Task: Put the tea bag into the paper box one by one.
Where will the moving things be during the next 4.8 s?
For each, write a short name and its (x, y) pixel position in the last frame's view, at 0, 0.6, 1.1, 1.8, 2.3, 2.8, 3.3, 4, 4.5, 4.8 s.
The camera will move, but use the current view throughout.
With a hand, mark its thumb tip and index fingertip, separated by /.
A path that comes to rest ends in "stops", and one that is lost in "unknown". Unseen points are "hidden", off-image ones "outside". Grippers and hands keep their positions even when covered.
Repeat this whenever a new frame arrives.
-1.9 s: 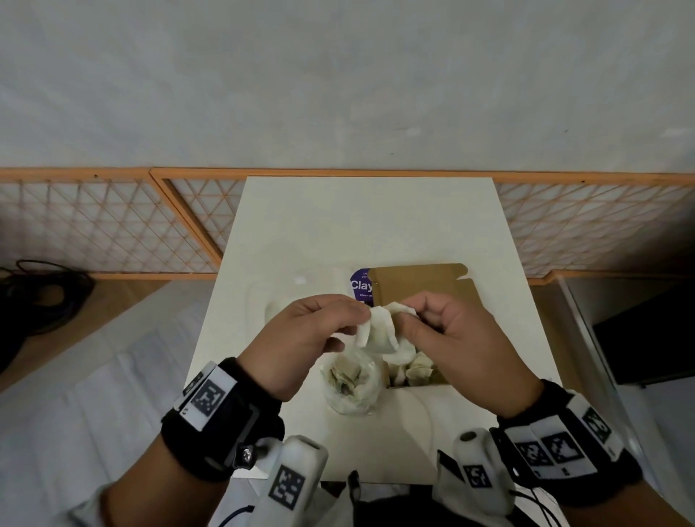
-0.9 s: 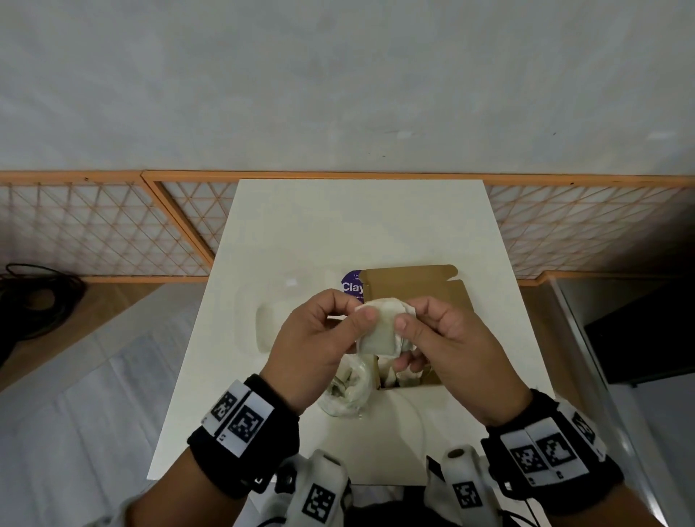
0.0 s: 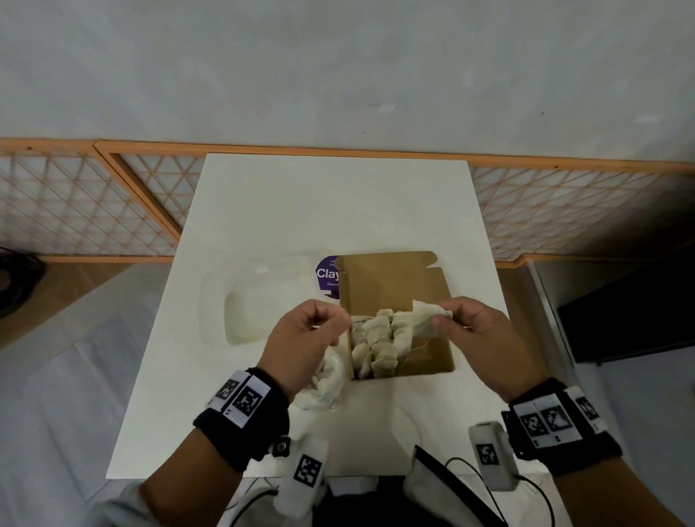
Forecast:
white tea bag: (427, 318) (409, 360) (405, 353) (404, 355) (404, 357) (404, 357) hidden hidden hidden hidden
white tea bag: hidden hidden hidden hidden hidden (314, 359) (323, 345) (355, 315) (349, 312) (328, 318)
left hand: (344, 316)/(343, 320) (310, 383)/(307, 386) (308, 379)/(305, 383) (311, 375)/(318, 370) (313, 378)/(323, 355) (315, 357)/(318, 346) (306, 345)/(313, 342) (315, 349)/(311, 364) (294, 306)/(311, 325) (306, 288)/(311, 318)
right hand: (434, 318)/(425, 316) (410, 354)/(412, 359) (405, 349)/(413, 347) (377, 349)/(386, 357) (334, 399)/(326, 385) (330, 399)/(334, 384) (326, 353)/(329, 348) (363, 307)/(353, 313) (364, 297)/(367, 281) (368, 294)/(345, 293)

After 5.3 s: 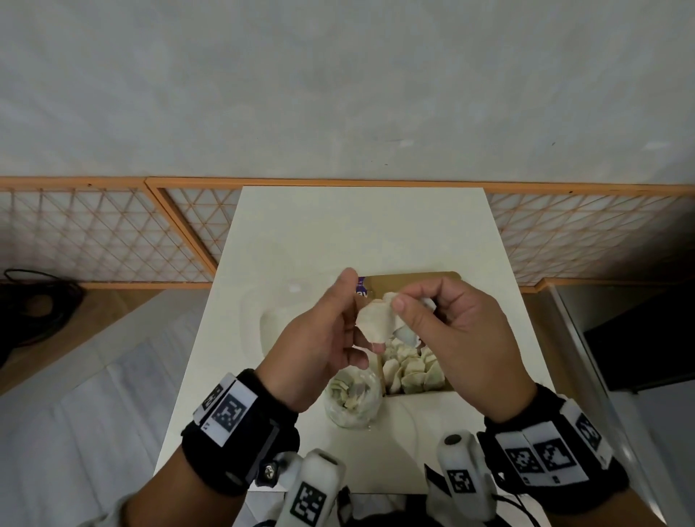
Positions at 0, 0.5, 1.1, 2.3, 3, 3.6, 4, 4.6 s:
white tea bag: (382, 321) (395, 307) (405, 327) (398, 310) (343, 321) (318, 335) (304, 337) (385, 336)
white tea bag: hidden hidden hidden hidden hidden hidden (358, 348) (401, 298)
left hand: (359, 275)/(383, 314) (371, 299)/(370, 320) (407, 313)/(400, 318) (363, 254)/(367, 257) (339, 307)/(340, 306) (311, 323)/(310, 327) (299, 328)/(299, 331) (378, 316)/(379, 314)
right hand: (401, 303)/(399, 304) (418, 303)/(420, 308) (418, 294)/(404, 245) (416, 294)/(411, 310) (365, 325)/(356, 327) (346, 391)/(347, 387) (348, 358)/(360, 361) (404, 305)/(392, 272)

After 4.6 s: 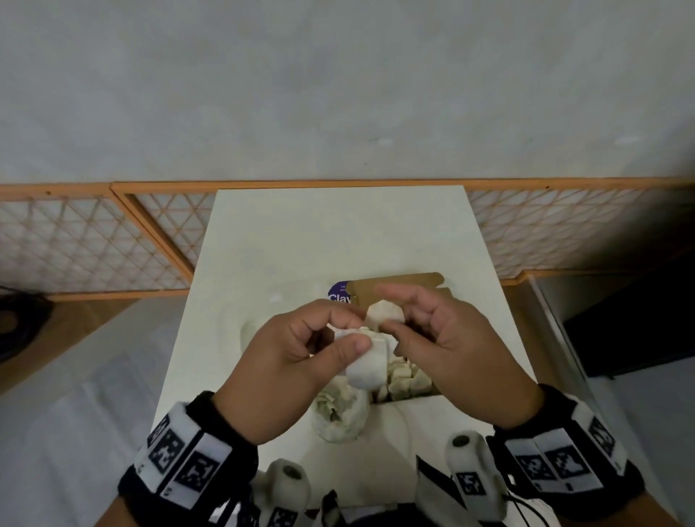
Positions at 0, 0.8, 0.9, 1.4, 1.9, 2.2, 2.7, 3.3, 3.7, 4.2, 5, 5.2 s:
white tea bag: (367, 360) (387, 357) (388, 353) (392, 353) (395, 348) (402, 334) (464, 330) (434, 344) stops
white tea bag: (383, 316) (398, 316) (397, 312) (400, 310) (399, 321) (405, 316) (470, 325) (436, 340) stops
left hand: (359, 340)/(361, 335) (384, 339)/(384, 340) (383, 335)/(383, 335) (384, 335)/(383, 337) (391, 336)/(396, 330) (405, 325)/(402, 298) (427, 333)/(424, 328) (356, 414)/(356, 414) (339, 400)/(341, 401) (334, 400)/(340, 388) (343, 360)/(334, 325) (343, 363)/(335, 326)
right hand: (387, 322)/(373, 288) (426, 283)/(411, 279) (428, 292)/(408, 280) (424, 310)/(407, 313) (417, 321)/(408, 336) (439, 326)/(420, 291) (465, 328)/(464, 334) (445, 341)/(447, 346) (431, 349)/(433, 343) (368, 412)/(368, 413) (378, 363)/(361, 334) (371, 349)/(365, 323)

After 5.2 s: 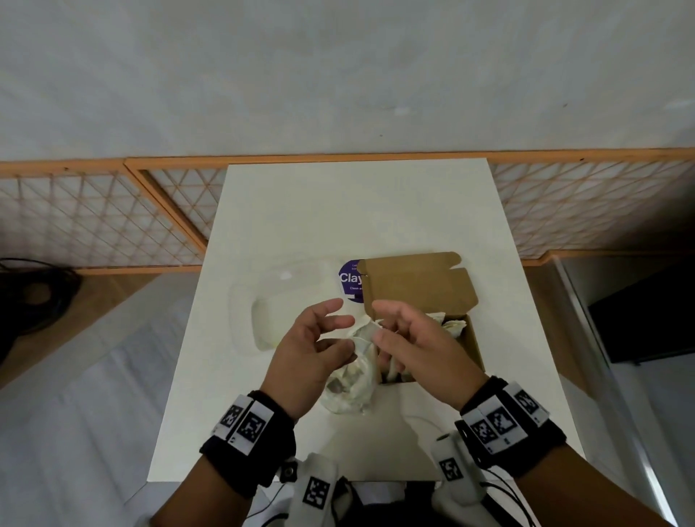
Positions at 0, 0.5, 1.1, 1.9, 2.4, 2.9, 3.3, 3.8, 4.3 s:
white tea bag: (366, 335) (364, 324) (377, 333) (370, 330) (310, 331) (295, 345) (284, 350) (330, 348) (358, 342)
white tea bag: hidden hidden hidden hidden hidden hidden (335, 357) (355, 316) (406, 313)
left hand: (349, 345)/(342, 307) (342, 331)/(345, 321) (368, 320)/(369, 320) (361, 318)/(361, 298) (303, 320)/(301, 329) (286, 336)/(285, 348) (277, 338)/(277, 350) (324, 351)/(322, 357) (348, 341)/(346, 343)
right hand: (378, 332)/(372, 305) (388, 321)/(386, 326) (377, 336)/(369, 287) (371, 313)/(377, 315) (346, 361)/(341, 362) (335, 372)/(337, 363) (342, 369)/(347, 367) (370, 329)/(379, 333) (422, 327)/(433, 331)

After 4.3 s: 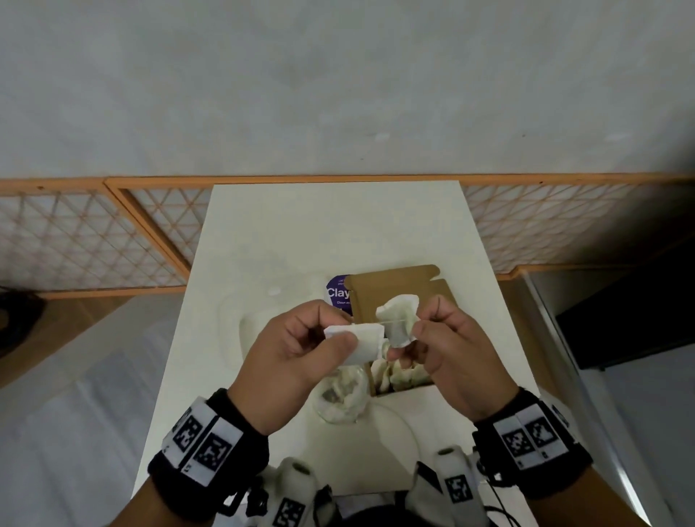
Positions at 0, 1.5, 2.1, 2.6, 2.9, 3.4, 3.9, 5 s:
white tea bag: (359, 342) (369, 350) (401, 335) (395, 336) (409, 343) (450, 331) (440, 349) (444, 346)
white tea bag: (399, 317) (389, 302) (391, 297) (394, 322) (415, 322) (449, 324) (440, 345) (445, 342)
left hand: (350, 340)/(347, 344) (392, 348)/(394, 348) (392, 325)/(396, 328) (391, 330)/(398, 334) (400, 332)/(404, 335) (423, 324)/(418, 312) (340, 389)/(339, 392) (343, 372)/(339, 376)
right hand: (414, 329)/(424, 332) (412, 304)/(396, 290) (412, 301)/(407, 308) (406, 317)/(402, 328) (425, 329)/(418, 287) (455, 328)/(455, 330) (447, 345)/(449, 349) (394, 372)/(397, 371)

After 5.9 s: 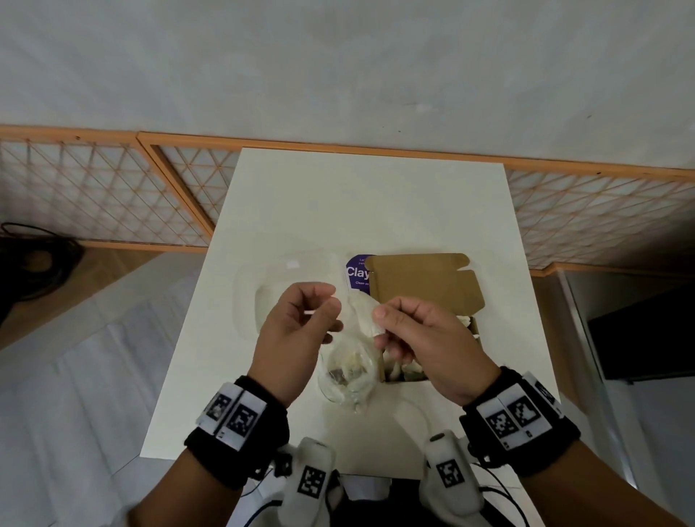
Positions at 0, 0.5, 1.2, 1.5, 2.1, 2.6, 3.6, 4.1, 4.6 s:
white tea bag: (365, 313) (364, 334) (370, 328) (351, 320) (315, 354) (306, 352) (356, 348) (354, 340) (358, 310)
white tea bag: hidden hidden hidden hidden hidden (351, 362) (371, 322) (364, 309) (410, 308)
left hand: (335, 305)/(333, 298) (360, 326)/(365, 320) (368, 333)/(371, 333) (351, 317)/(343, 324) (313, 347)/(306, 352) (305, 343)/(297, 348) (354, 337)/(357, 339) (352, 327)/(347, 326) (347, 306)/(350, 299)
right hand: (378, 313)/(379, 330) (370, 305)/(375, 331) (370, 298)/(373, 308) (352, 308)/(350, 322) (342, 358)/(344, 349) (359, 345)/(359, 350) (394, 314)/(393, 319) (383, 305)/(374, 300) (426, 303)/(414, 292)

